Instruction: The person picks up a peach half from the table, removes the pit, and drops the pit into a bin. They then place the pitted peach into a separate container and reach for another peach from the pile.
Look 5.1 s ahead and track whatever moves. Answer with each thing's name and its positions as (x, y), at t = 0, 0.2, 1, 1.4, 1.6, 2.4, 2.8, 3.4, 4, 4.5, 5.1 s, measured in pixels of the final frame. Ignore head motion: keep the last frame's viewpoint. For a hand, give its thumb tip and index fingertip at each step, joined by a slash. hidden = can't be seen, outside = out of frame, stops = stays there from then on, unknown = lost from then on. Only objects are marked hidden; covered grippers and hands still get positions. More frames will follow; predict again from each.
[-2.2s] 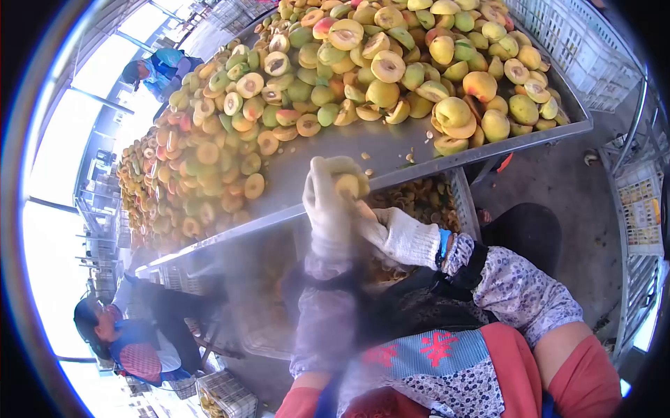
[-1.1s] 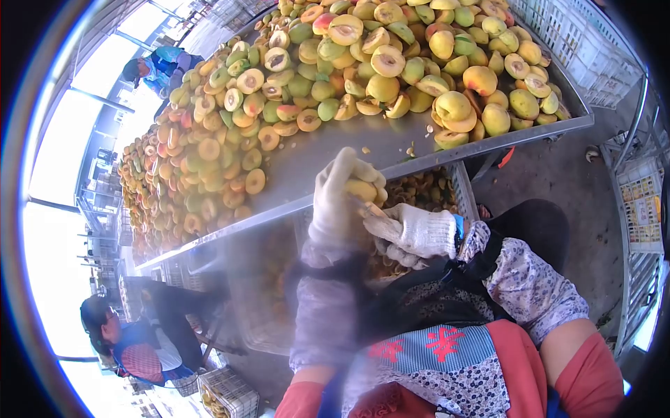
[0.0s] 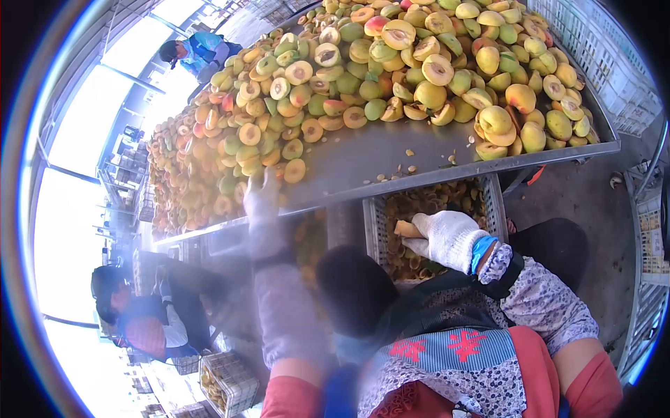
wooden-handled pitting tool: (406, 229) (401, 218) (399, 190) (398, 200) (401, 202) (426, 218) (410, 225) (420, 174) (409, 187) (412, 197) (412, 200)
orange-fleshed peach half: (295, 170) (299, 162) (388, 173) (389, 178) (396, 177) (372, 209) hidden hidden hidden hidden hidden
orange-fleshed peach half: hidden hidden (284, 174) (284, 174) (284, 174) (284, 174) (284, 174) (327, 156) (390, 173) (396, 180) (396, 184)
left hand: (270, 169)/(262, 171) (305, 158)/(286, 151) (353, 149)/(379, 150) (362, 152)/(383, 159) (371, 153)/(390, 162) (337, 182)/(359, 183) (263, 190)/(254, 189) (332, 147)/(333, 147) (356, 146)/(397, 150) (375, 154)/(404, 164) (383, 147)/(404, 149)
right hand: (408, 243)/(423, 232) (403, 233)/(417, 220) (398, 201)/(413, 203) (392, 212)/(394, 213) (393, 215)/(393, 227) (426, 236)/(439, 222) (413, 240)/(427, 226) (416, 191)/(420, 185) (410, 200)/(421, 197) (413, 207)/(415, 205) (407, 212)/(407, 213)

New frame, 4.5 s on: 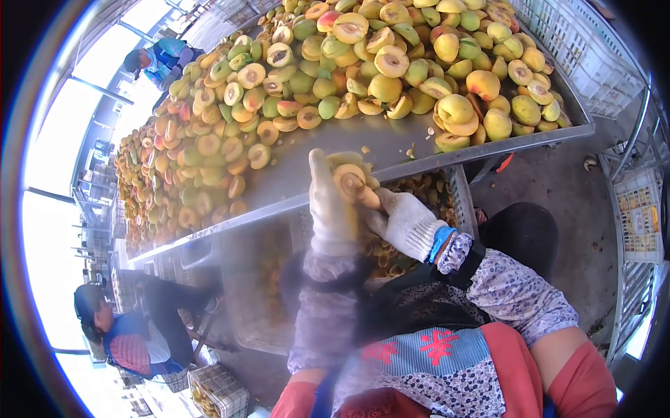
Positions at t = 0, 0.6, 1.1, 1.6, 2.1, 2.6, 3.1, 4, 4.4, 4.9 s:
wooden-handled pitting tool: (367, 196) (368, 200) (365, 205) (396, 228) (405, 203) (416, 171) (397, 196) (388, 212) (403, 216) (389, 208)
orange-fleshed peach half: (349, 181) (348, 185) (353, 185) (258, 229) hidden hidden hidden hidden hidden hidden
large yellow peach half: (454, 110) (454, 110) (454, 110) (454, 110) (462, 104) (377, 143) (379, 172) (363, 181) hidden hidden
left hand: (322, 156)/(356, 163) (330, 148)/(355, 147) (340, 152)/(358, 144) (260, 208)/(247, 191) (484, 115)/(467, 95) (361, 106)/(391, 117) (362, 149)/(390, 148) (349, 154)/(368, 168) (251, 202)/(250, 207) (341, 118)/(335, 95)
right hand: (369, 208)/(372, 205) (362, 213)/(364, 213) (368, 212)/(376, 244) (398, 243)/(413, 231) (425, 209)/(432, 204) (415, 188)/(418, 180) (397, 208)/(398, 209) (389, 216)/(404, 253) (405, 235)/(418, 224) (391, 224)/(407, 211)

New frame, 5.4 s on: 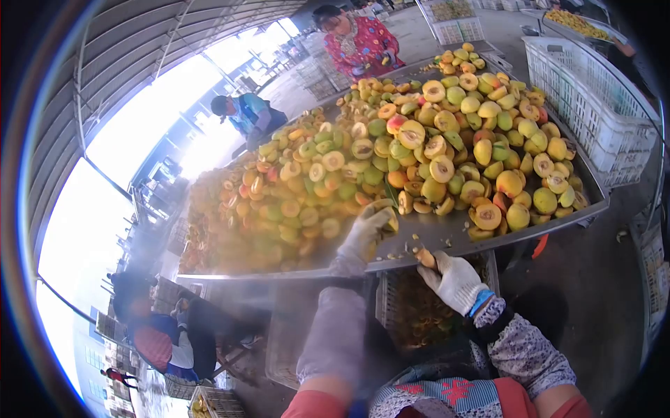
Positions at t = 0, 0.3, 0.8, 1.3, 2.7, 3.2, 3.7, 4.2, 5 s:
wooden-handled pitting tool: (425, 257) (418, 254) (411, 263) (408, 268) (413, 280) (413, 284) (411, 289) (430, 276) (429, 253)
green peach half: (385, 217) (396, 245) (397, 255) (395, 259) (405, 262) (406, 266) (406, 272) hidden hidden
yellow peach half: (405, 203) (405, 203) (405, 203) (405, 203) (405, 203) (405, 203) (405, 203) (405, 203) (417, 236)
left hand: (391, 217)/(392, 205) (401, 238)/(395, 223) (380, 236)/(399, 234) (372, 238)/(396, 241) (387, 233)/(409, 241) (399, 235)/(419, 254) (383, 239)/(402, 250) (333, 241)/(328, 233) (401, 218)/(424, 226)
right hand: (422, 270)/(429, 264) (415, 266)/(423, 260) (408, 274)/(415, 271) (401, 277)/(400, 280) (407, 286)/(408, 309) (411, 291)/(413, 318) (408, 295)/(412, 320) (431, 286)/(440, 285) (425, 264)/(431, 261)

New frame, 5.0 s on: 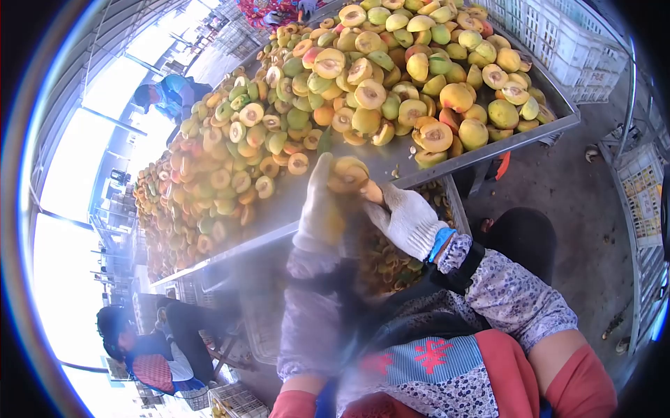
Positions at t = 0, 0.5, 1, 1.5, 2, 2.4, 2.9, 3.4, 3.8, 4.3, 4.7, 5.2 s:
wooden-handled pitting tool: (371, 191) (362, 208) (363, 221) (359, 228) (361, 234) (364, 236) (352, 236) (365, 246) (352, 228) (348, 236) (372, 244) (390, 215)
yellow peach half: (348, 175) (340, 197) (343, 208) (341, 211) (346, 216) (349, 218) (345, 219) (303, 238) (328, 232) (345, 226) hidden hidden
left hand: (323, 157)/(356, 161) (313, 179)/(340, 174) (336, 186)/(346, 187) (323, 181)/(343, 179) (322, 190)/(341, 183) (348, 199)/(349, 183) (322, 195)/(345, 182) (279, 215)/(292, 195) (308, 212)/(321, 194) (322, 215)/(332, 197) (248, 248)/(243, 242) (382, 122)/(358, 113)
right hand: (368, 205)/(376, 201) (362, 219)/(374, 214) (354, 235)/(356, 231) (352, 240)/(357, 243) (352, 248)/(358, 266) (357, 246)/(366, 262) (355, 246)/(372, 276) (363, 263)/(372, 255) (346, 241)/(349, 224) (347, 257)/(339, 239) (370, 262)/(380, 244) (394, 227)/(407, 218)

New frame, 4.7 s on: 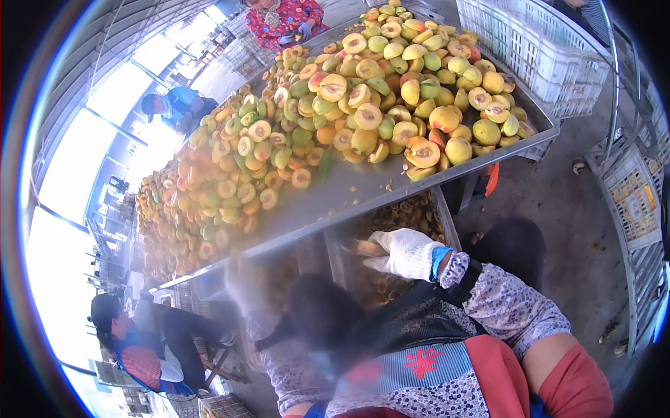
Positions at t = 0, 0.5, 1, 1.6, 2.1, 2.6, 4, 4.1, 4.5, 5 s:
wooden-handled pitting tool: (367, 248) (384, 222) (366, 199) (353, 223) (354, 231) (354, 237) (356, 249) (353, 246) (380, 240) (390, 199)
yellow peach half: hidden hidden (331, 185) (336, 204) (338, 215) (341, 219) (347, 230) (342, 223) hidden hidden
left hand: (253, 251)/(248, 245) (378, 141)/(357, 133) (316, 170)/(334, 174) (309, 190)/(341, 192) (314, 203)/(338, 204) (323, 204)/(340, 204) (335, 205)/(351, 222) (318, 202)/(330, 207) (267, 240)/(259, 235) (367, 179)/(356, 171)
right hand: (366, 262)/(375, 248) (387, 232)/(399, 225) (369, 212)/(378, 208) (351, 235)/(361, 232) (350, 245)/(358, 242) (353, 249)/(361, 242) (354, 258)/(367, 280) (353, 261)/(359, 282) (382, 249)/(394, 242) (388, 211)/(397, 211)

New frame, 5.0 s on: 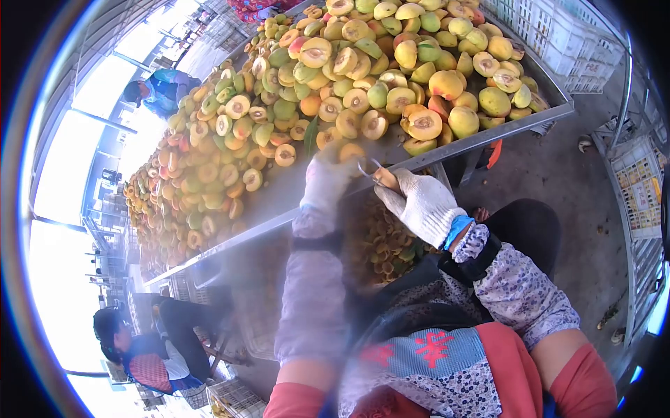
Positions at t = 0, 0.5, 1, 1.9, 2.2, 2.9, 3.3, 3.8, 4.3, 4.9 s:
wooden-handled pitting tool: (384, 178) (359, 203) (353, 219) (354, 238) (350, 242) (375, 228) (362, 187) (356, 176) (349, 196) (341, 212)
large orange-fleshed peach half: (351, 155) (330, 202) (331, 212) (334, 227) (326, 235) hidden hidden hidden hidden hidden
yellow peach half: (328, 138) (328, 138) (328, 138) (328, 138) (328, 138) (328, 138) (323, 127) (329, 160) (330, 182) (330, 193)
left hand: (358, 155)/(345, 145) (304, 174)/(334, 167) (316, 189)/(335, 185) (331, 190)/(350, 207) (311, 195)/(334, 207) (250, 238)/(238, 235) (333, 130)/(312, 110) (320, 144)/(330, 141) (305, 162)/(322, 151) (303, 166)/(330, 159)
right hand: (382, 193)/(393, 191) (361, 216)/(374, 209) (349, 229)/(362, 227) (341, 248)/(351, 265) (347, 253)/(364, 285) (374, 243)/(388, 234) (359, 202)/(370, 196) (356, 191)/(367, 184) (346, 208)/(356, 210) (342, 220)/(353, 250)

